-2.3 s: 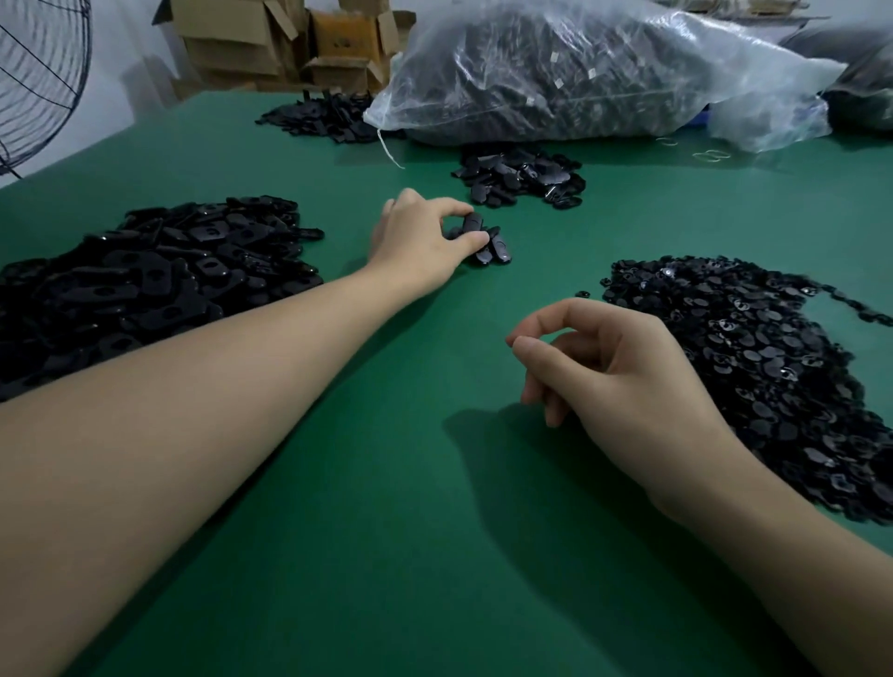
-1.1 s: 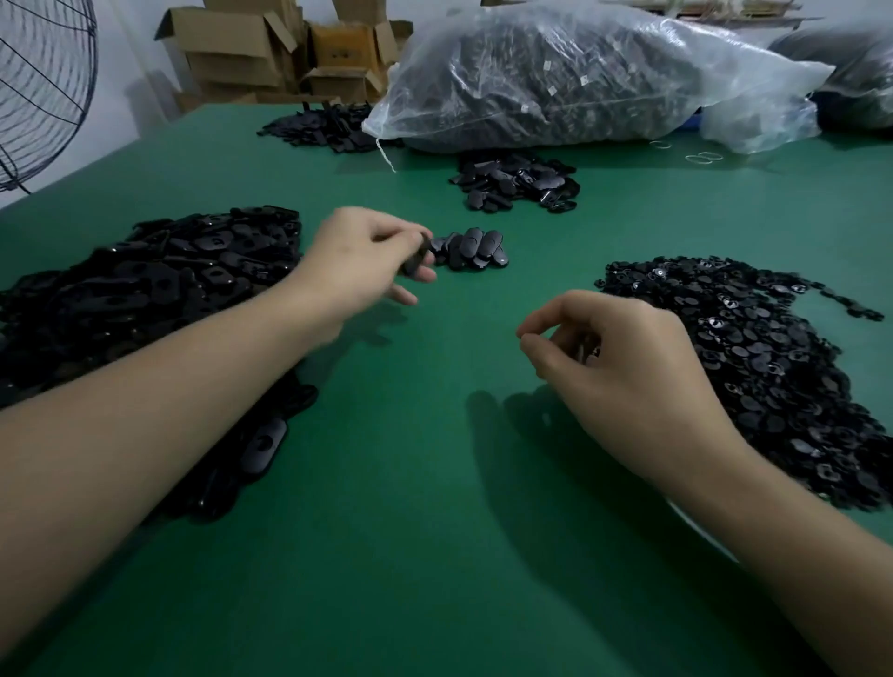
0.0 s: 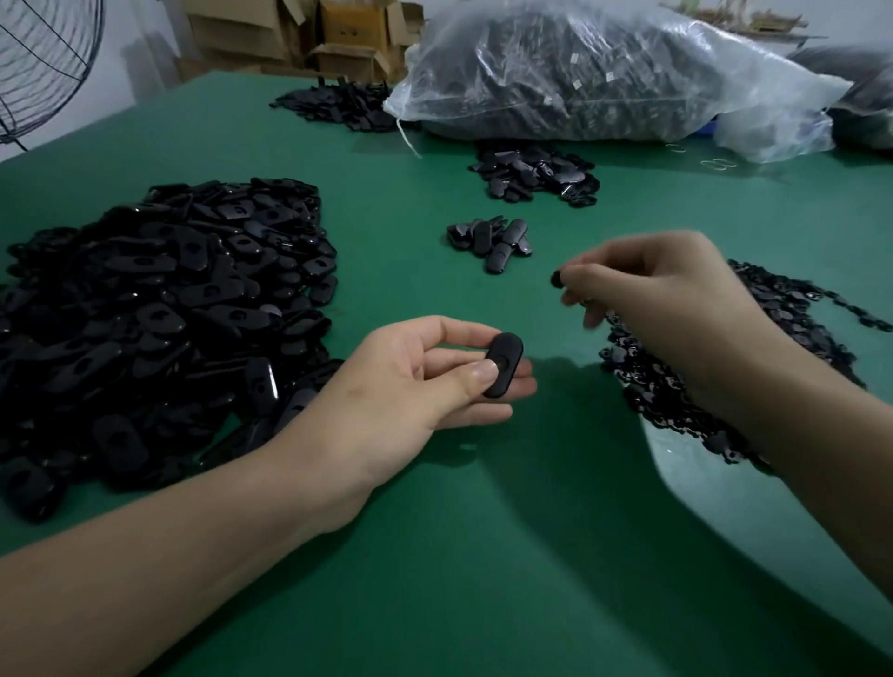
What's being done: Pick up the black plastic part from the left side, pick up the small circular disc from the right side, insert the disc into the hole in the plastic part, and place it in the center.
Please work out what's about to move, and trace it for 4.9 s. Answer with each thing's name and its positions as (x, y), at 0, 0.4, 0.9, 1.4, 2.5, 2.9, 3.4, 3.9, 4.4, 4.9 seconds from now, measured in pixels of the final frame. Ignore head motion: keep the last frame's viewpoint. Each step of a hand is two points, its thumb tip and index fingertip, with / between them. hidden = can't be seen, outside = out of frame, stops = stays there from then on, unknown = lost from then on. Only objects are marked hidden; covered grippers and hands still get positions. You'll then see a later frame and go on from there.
black oval plastic part: (501, 364) (481, 351) (476, 354) (475, 363) (478, 351) (481, 338) (502, 336) (500, 348) stops
small black disc: (558, 279) (541, 320) (525, 354) (502, 360) (511, 343) (513, 345) (514, 346) (507, 356) (507, 360) hidden
left hand: (484, 370)/(502, 349) (477, 355)/(500, 335) (478, 358)/(484, 327) (491, 354)/(497, 331) (491, 351)/(503, 306) (489, 367)/(478, 295) (497, 372)/(496, 341) (493, 372)/(500, 349) stops
right hand: (567, 267)/(557, 286) (554, 325)/(526, 330) (533, 350)/(529, 360) (511, 360)/(508, 368) (518, 344)/(519, 367) (520, 343)/(522, 365) (520, 346)/(524, 364) (518, 360)/(524, 372) (516, 363)/(526, 373) (509, 357)/(527, 379)

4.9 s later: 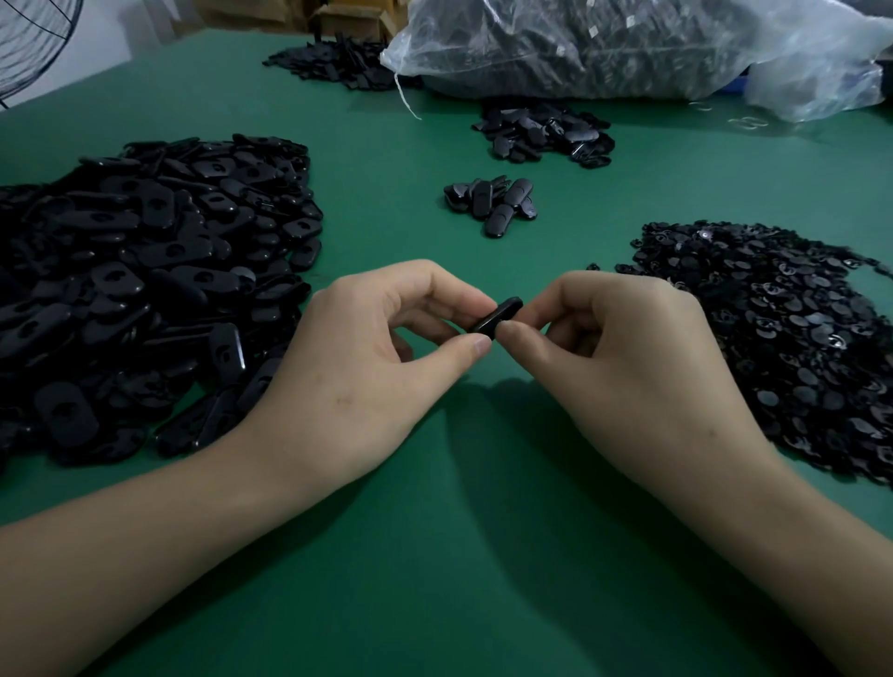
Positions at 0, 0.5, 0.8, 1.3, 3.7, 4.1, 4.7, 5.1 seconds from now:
black oval plastic part: (495, 318) (518, 304) (512, 311) (492, 296) (507, 304) (502, 313) (508, 330) (513, 322)
left hand: (483, 341)/(495, 320) (488, 326)/(503, 305) (499, 330)/(514, 306) (487, 321)/(501, 296) unknown
right hand: (502, 324)/(522, 349) (511, 319)/(544, 315) (512, 337)/(545, 333) (504, 329)/(507, 307) (523, 341)/(546, 310) (512, 357)/(539, 316) (519, 372)/(554, 334) (506, 337)/(538, 342)

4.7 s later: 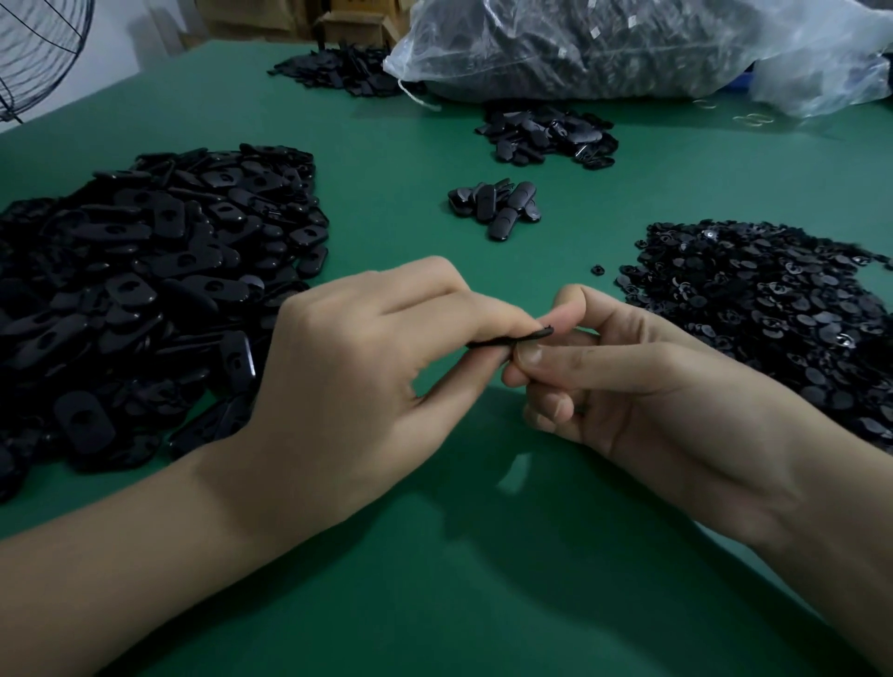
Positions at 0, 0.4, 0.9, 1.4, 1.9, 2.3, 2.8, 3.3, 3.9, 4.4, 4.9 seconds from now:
black oval plastic part: (511, 338) (507, 328) (516, 334) (506, 198) (507, 208) stops
black oval plastic part: hidden hidden hidden hidden hidden hidden hidden hidden (403, 278) (464, 330) (473, 318)
small black disc: (596, 269) (596, 269) (596, 269) (596, 269) (596, 269) (596, 269) (596, 269) (581, 291) (562, 319) (531, 338) (541, 312)
left hand: (496, 322)/(516, 316) (508, 348)/(525, 336) (525, 381)/(551, 290) (527, 209)/(517, 171) (434, 190)/(414, 165) (333, 219)/(310, 220) (301, 229)/(321, 232) (338, 244)/(366, 244) (393, 285)/(408, 270) (465, 341)/(466, 323) (474, 325)/(483, 315)
right hand: (523, 377)/(558, 338) (511, 341)/(543, 345) (545, 310)/(535, 340) (548, 297)/(583, 342) (566, 284)/(590, 318) (581, 315)/(583, 291) (619, 312)/(622, 264) (586, 287)/(584, 273) (577, 312)/(554, 291) (536, 329)/(534, 295) (566, 320)/(548, 278)

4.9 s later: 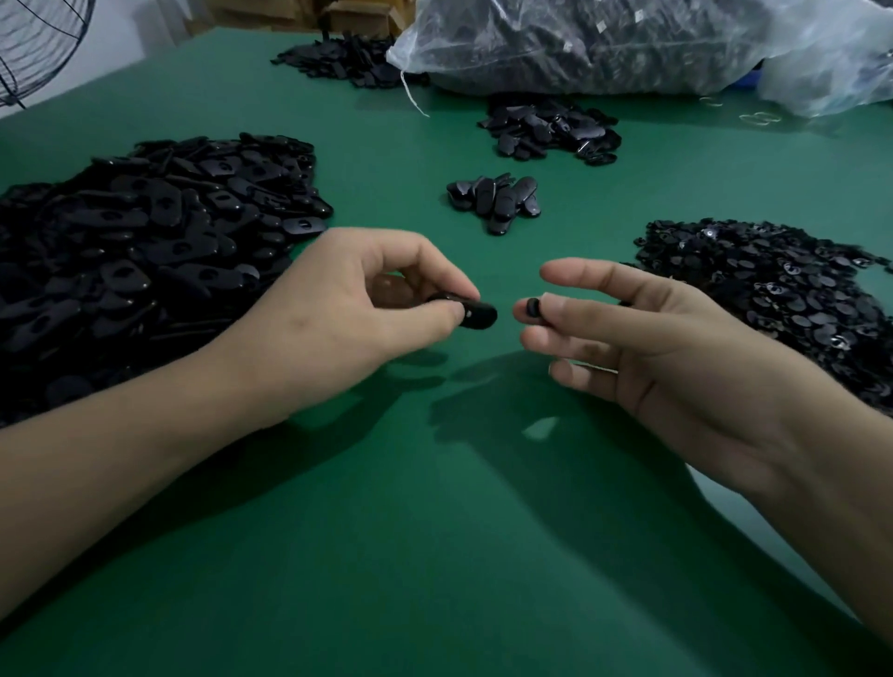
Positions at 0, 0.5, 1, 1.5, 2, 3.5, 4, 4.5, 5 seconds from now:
black oval plastic part: (465, 311) (493, 324) (484, 326) (464, 332) (462, 330) (455, 323) (435, 296) (458, 307) (454, 311)
small black disc: (533, 307) (528, 302) (516, 310) (495, 326) (492, 327) hidden hidden hidden hidden
left hand: (466, 318)/(475, 308) (494, 333)/(519, 275) (492, 342)/(495, 303) (493, 367)/(498, 301) (499, 363)/(500, 299) (469, 330)/(492, 302) (469, 296)/(480, 271) (479, 317)/(491, 252) (473, 317)/(502, 278)
right hand: (557, 315)/(541, 273) (558, 305)/(533, 240) (539, 306)/(546, 225) (512, 316)/(527, 213) (496, 322)/(516, 225) (511, 302)/(470, 269) (513, 297)/(504, 223) (478, 349)/(490, 329) (479, 350)/(489, 325)

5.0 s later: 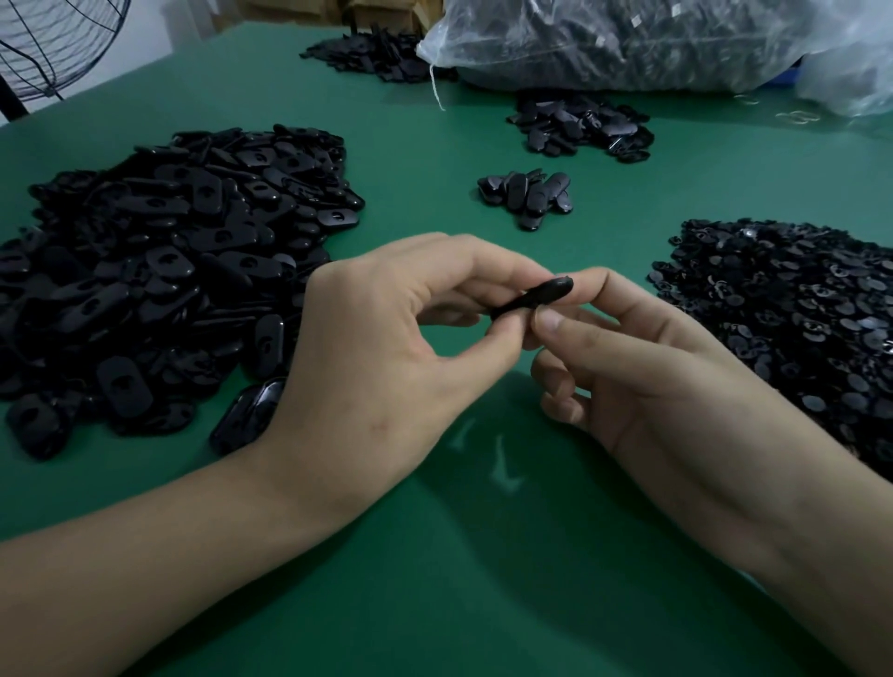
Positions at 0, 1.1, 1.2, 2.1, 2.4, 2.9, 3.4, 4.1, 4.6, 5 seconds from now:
black oval plastic part: (533, 297) (552, 330) (541, 317) (537, 258) (552, 181) (571, 225) stops
black oval plastic part: hidden hidden hidden hidden hidden hidden (356, 207) (513, 284) (506, 317) (498, 306)
small black disc: hidden hidden hidden hidden hidden hidden hidden hidden (603, 284) (566, 294)
right hand: (528, 342)/(539, 318) (560, 367)/(559, 333) (544, 363)/(559, 328) (584, 276)/(586, 256) (577, 290)/(584, 264) (587, 285)/(592, 264) (675, 258)/(653, 250) (653, 311)/(659, 310) (621, 269)/(611, 290) (583, 302)/(543, 314)

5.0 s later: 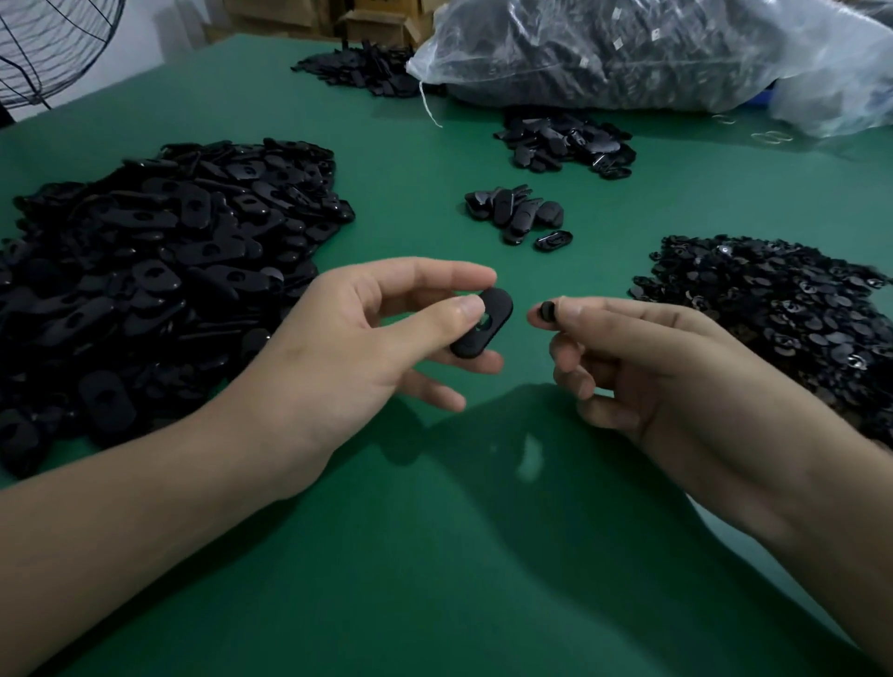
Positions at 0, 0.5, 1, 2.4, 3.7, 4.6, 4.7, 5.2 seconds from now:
black oval plastic part: (481, 322) (502, 334) (510, 323) (495, 308) (527, 317) (551, 322) (551, 326) (525, 309)
small black disc: (547, 311) (533, 317) (525, 329) hidden hidden hidden hidden hidden
left hand: (469, 313)/(490, 291) (491, 363)/(501, 301) (508, 366)/(508, 312) (481, 328)/(498, 308) (510, 325)/(498, 312) unknown
right hand: (563, 320)/(525, 330) (548, 330)/(537, 348) (546, 332)/(530, 342) (531, 335)/(506, 311) (540, 349)/(526, 340) (548, 357)/(531, 338) (543, 361)/(530, 336) (536, 332)/(542, 344)

